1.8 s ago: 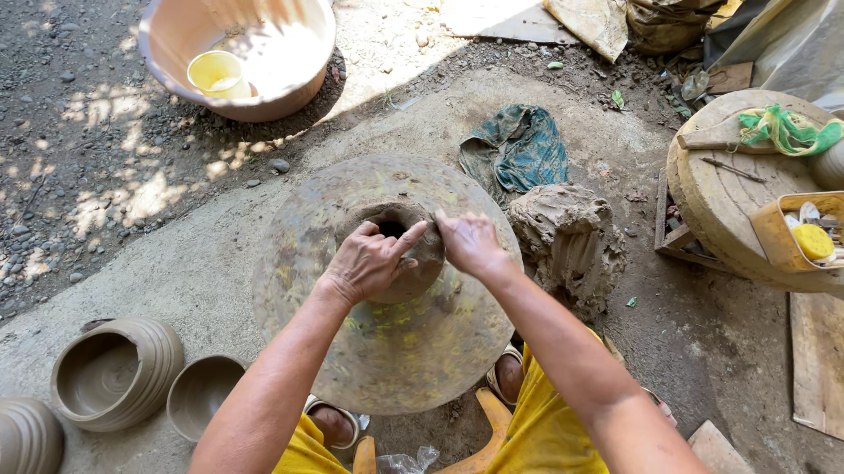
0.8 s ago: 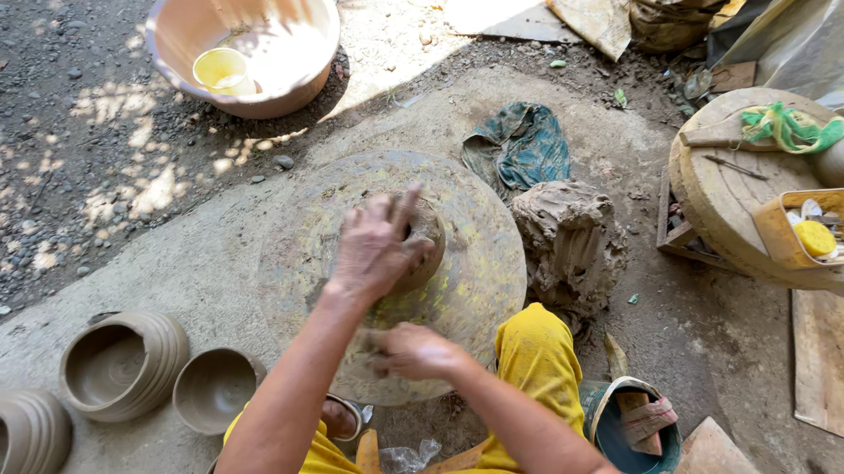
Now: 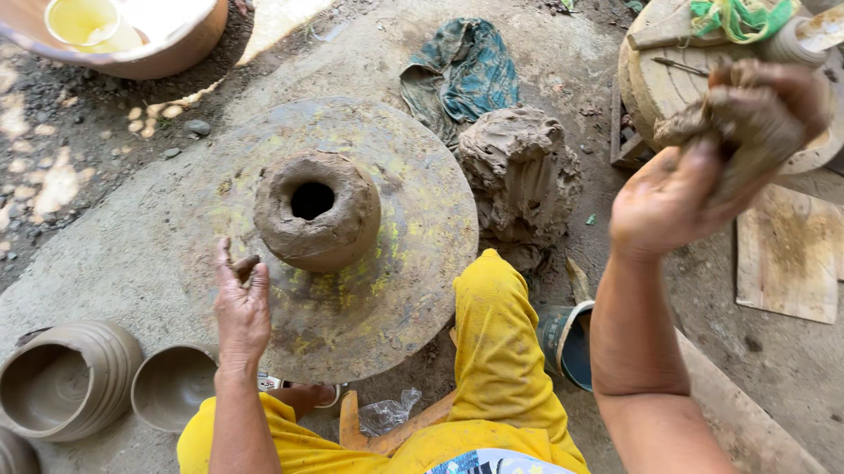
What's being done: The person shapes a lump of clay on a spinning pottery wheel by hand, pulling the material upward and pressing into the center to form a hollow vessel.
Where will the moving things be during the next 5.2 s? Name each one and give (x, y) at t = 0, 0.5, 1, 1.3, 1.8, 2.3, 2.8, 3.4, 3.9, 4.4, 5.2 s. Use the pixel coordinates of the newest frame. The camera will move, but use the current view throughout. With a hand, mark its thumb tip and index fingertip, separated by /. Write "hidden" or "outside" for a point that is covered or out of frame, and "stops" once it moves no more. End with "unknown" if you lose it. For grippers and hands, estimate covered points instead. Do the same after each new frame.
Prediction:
round pottery wheel: (330, 240) (330, 240) (330, 240) (330, 240) (330, 240) (330, 240) (330, 240) (330, 240) (329, 262) (325, 260) (325, 256)
hollow wet clay vessel: (318, 213) (318, 213) (321, 228) (316, 228) (314, 228) (326, 226) (332, 226) stops
small scrap of wet clay: (732, 125) (440, 130) (339, 152) (339, 152) (338, 152) (337, 151) (511, 139) hidden hidden hidden hidden
left hand: (267, 264)/(223, 236) (253, 228)/(234, 198) (280, 226)/(237, 198) (357, 267)/(271, 240) (360, 263)/(275, 240) (352, 262)/(278, 235) (318, 255)/(255, 225) (330, 209)/(320, 128) (317, 170)/(337, 124) (315, 182)/(310, 116) (321, 169)/(325, 117)
right hand: (675, 111)/(709, 79) (418, 161)/(425, 125) (330, 182)/(330, 143) (309, 229)/(301, 218) (333, 243)/(334, 232) (335, 182)/(324, 172) (497, 162)/(489, 145) (530, 171)/(541, 159) (434, 304)/(432, 264) (430, 328)/(429, 298) (427, 298)/(426, 267)

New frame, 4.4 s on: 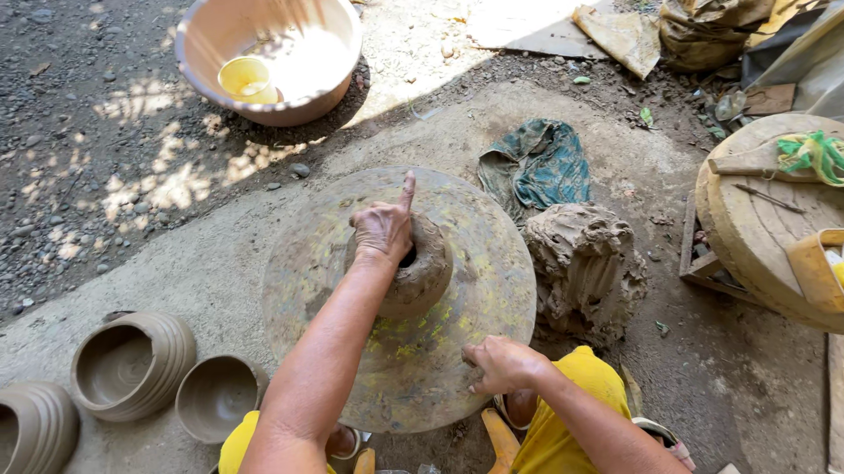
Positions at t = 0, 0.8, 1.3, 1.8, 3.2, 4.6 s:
left hand: (396, 227)/(407, 171) (404, 218)/(419, 174) (401, 221)/(416, 165) (412, 209)/(436, 168) (402, 233)/(408, 173) (418, 231)/(443, 193)
right hand: (475, 389)/(477, 358) (475, 358)/(479, 326) (456, 375)/(468, 357) (468, 363)/(478, 338) (462, 357)/(473, 332) (455, 232)/(432, 234)

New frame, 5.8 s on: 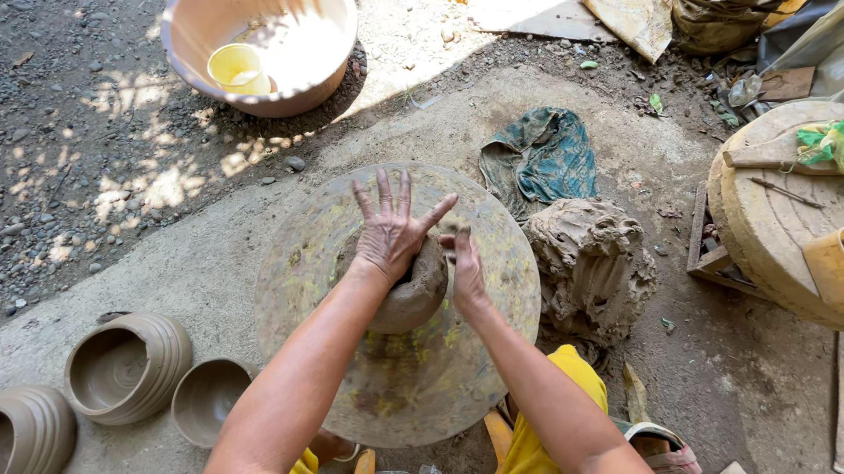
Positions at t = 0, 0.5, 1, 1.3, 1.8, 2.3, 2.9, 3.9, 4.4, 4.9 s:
left hand: (413, 216)/(448, 184) (405, 236)/(431, 183) (414, 225)/(437, 176) (404, 236)/(423, 177) (421, 216)/(452, 183) (412, 223)/(433, 181) (414, 234)/(431, 169) (413, 238)/(433, 183) (408, 238)/(425, 174) (412, 227)/(429, 195)
right hand: (467, 231)/(448, 227) (456, 242)/(438, 234) (458, 219)/(448, 208) (453, 231)/(425, 228) (471, 227)/(457, 219) (464, 237)/(445, 230) (460, 216)/(433, 218) (462, 228)/(434, 227) (457, 217)/(434, 217) (462, 250)/(440, 243)

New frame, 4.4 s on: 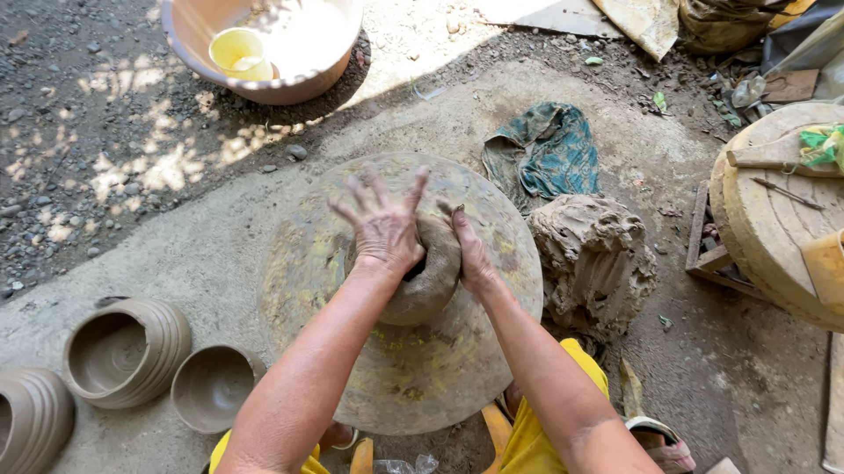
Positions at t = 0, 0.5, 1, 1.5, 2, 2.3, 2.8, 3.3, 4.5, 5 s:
left hand: (412, 228)/(430, 165) (415, 218)/(433, 186) (409, 243)/(421, 177) (418, 213)/(445, 178) (410, 221)/(432, 181) (418, 223)/(444, 173) (409, 214)/(429, 179) (405, 232)/(421, 169) (416, 212)/(440, 161) (417, 210)/(440, 174)
right hand: (460, 209)/(436, 209) (465, 242)/(443, 235) (456, 225)/(426, 229) (459, 217)/(436, 214) (465, 237)/(447, 231) (456, 219)/(434, 217) (468, 239)/(446, 234) (462, 232)/(437, 232) (465, 222)/(443, 218) (469, 233)/(443, 231)

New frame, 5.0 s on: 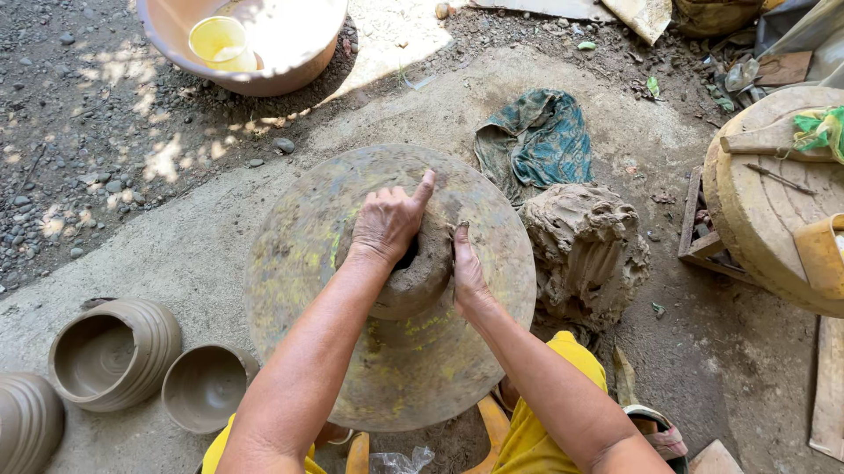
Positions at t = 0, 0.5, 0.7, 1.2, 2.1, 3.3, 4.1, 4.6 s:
small flat pottery scraper: hidden hidden hidden hidden (679, 310) (447, 244) (453, 247) (449, 255)
left hand: (407, 203)/(429, 165) (394, 218)/(406, 158) (401, 204)/(419, 166) (394, 220)/(428, 167) (287, 339)/(254, 310) (315, 340)/(277, 355) (274, 316)/(266, 317) (276, 298)/(265, 299)
right hand: (461, 225)/(434, 224) (458, 221)/(435, 223) (459, 231)/(432, 229) (457, 231)/(439, 226) (642, 302)/(665, 287) (456, 256)/(449, 240) (461, 257)/(456, 241) (457, 262)/(450, 246)

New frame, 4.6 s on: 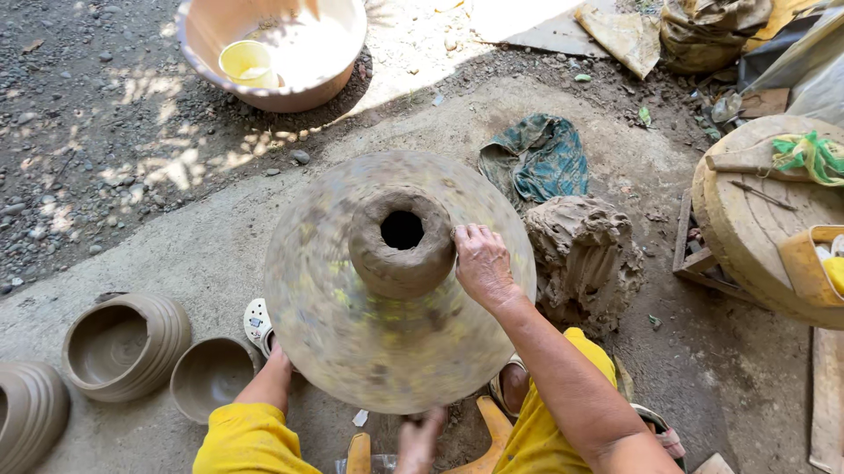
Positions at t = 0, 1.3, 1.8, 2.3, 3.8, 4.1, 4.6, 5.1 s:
round pottery wheel: (400, 282) (394, 264) (394, 264) (394, 264) (394, 264) (394, 264) (394, 264) (402, 289)
small flat pottery scraper: (459, 242) (457, 250) (452, 261) (604, 233) hidden hidden hidden hidden
left hand: (293, 284)/(281, 287) (304, 286)/(288, 286) (370, 336)/(351, 324) (461, 448)/(447, 418) (442, 452)/(434, 425) (452, 451)/(440, 422) (316, 309)/(307, 303) (326, 346)/(313, 349)
right hand: (466, 249)/(460, 234) (464, 259)/(461, 243) (447, 284)/(455, 256) (580, 252)/(587, 232) (595, 428)/(591, 425) (590, 432)/(587, 427) (672, 365)/(661, 354) (376, 260)/(360, 217)

